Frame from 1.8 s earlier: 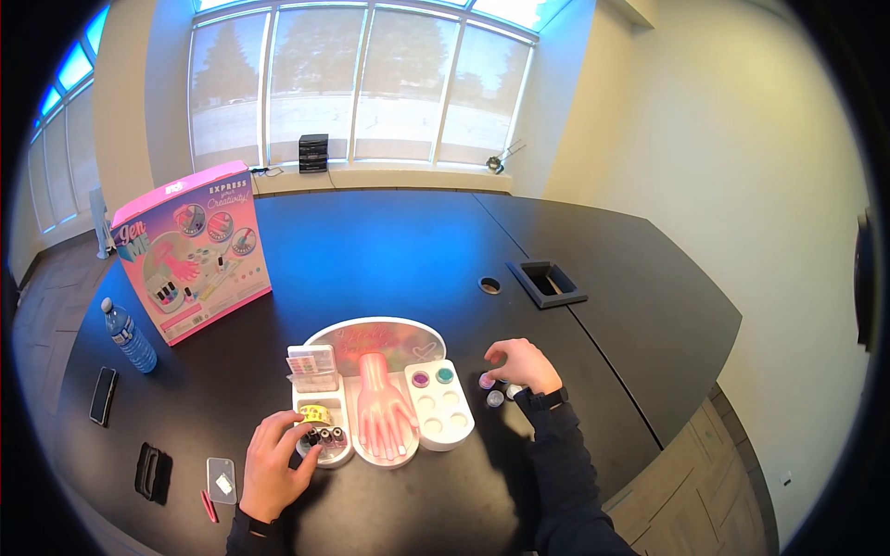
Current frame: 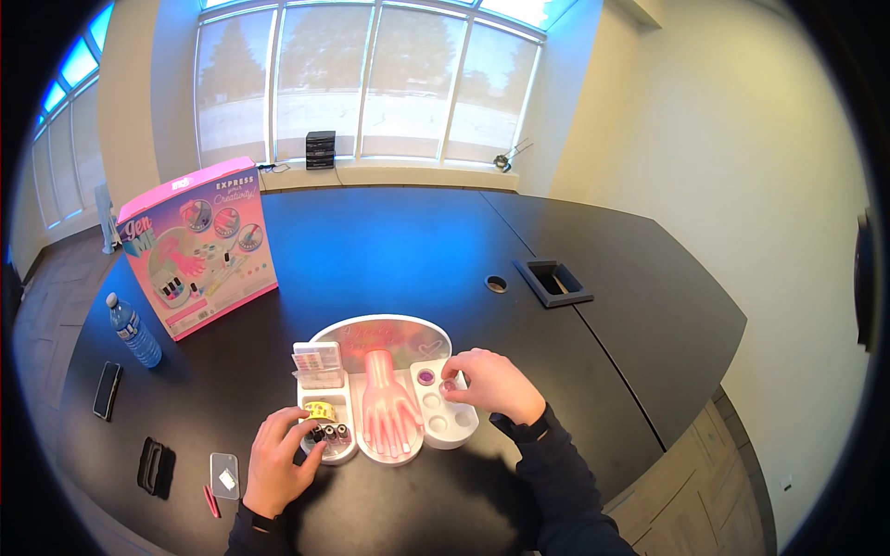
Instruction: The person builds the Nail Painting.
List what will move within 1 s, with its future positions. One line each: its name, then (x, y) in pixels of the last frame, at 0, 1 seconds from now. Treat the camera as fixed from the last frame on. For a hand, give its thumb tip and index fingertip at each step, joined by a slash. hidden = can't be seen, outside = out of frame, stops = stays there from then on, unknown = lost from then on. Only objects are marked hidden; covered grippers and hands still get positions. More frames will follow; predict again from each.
pink glitter pot: (449, 385) (432, 395)
right hand: (445, 387)/(449, 376) (430, 401)/(433, 392)

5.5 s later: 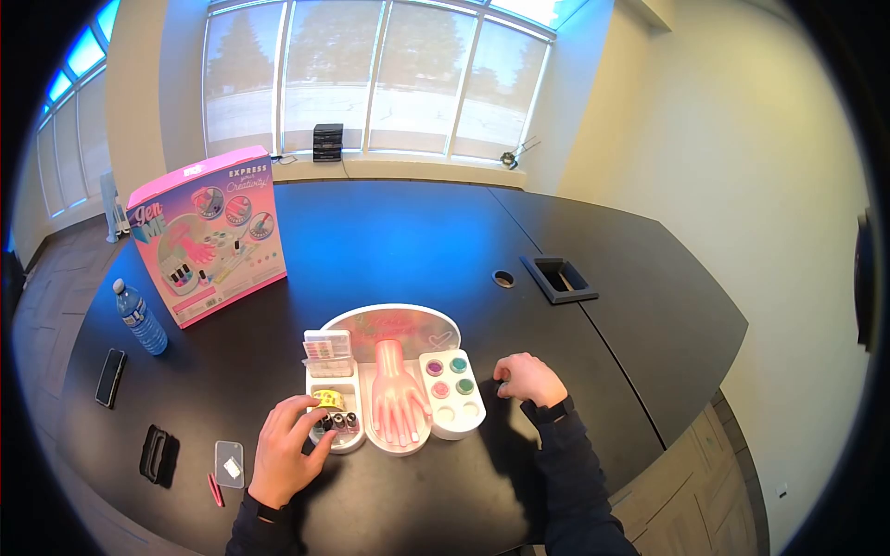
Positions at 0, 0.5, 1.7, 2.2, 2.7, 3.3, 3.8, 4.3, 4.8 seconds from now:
silver glitter pot: (502, 381) (503, 373) (449, 404) (447, 410) stops
white glitter pot: hidden hidden (525, 383) (525, 383) (525, 383) (525, 383) (523, 383) (512, 377) (481, 392)
right hand: (501, 392)/(500, 375) (501, 381)/(500, 371) (443, 410)/(445, 401) (441, 414)/(447, 405) (455, 401)/(457, 387) (510, 382)/(517, 366) (518, 390)/(524, 373) (509, 379)/(515, 368) (473, 395)/(487, 382)

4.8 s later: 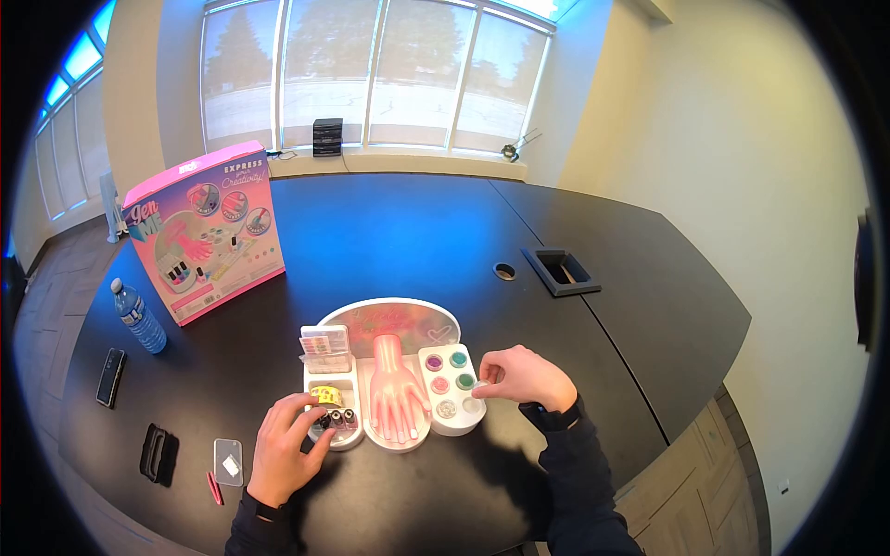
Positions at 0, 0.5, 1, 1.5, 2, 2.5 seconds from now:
white glitter pot: (481, 388) (473, 400) stops
right hand: (473, 390)/(488, 377) (461, 405)/(481, 389) (467, 404)/(483, 392) (468, 405)/(481, 394) (488, 396)/(506, 387) (517, 430)/(530, 423)

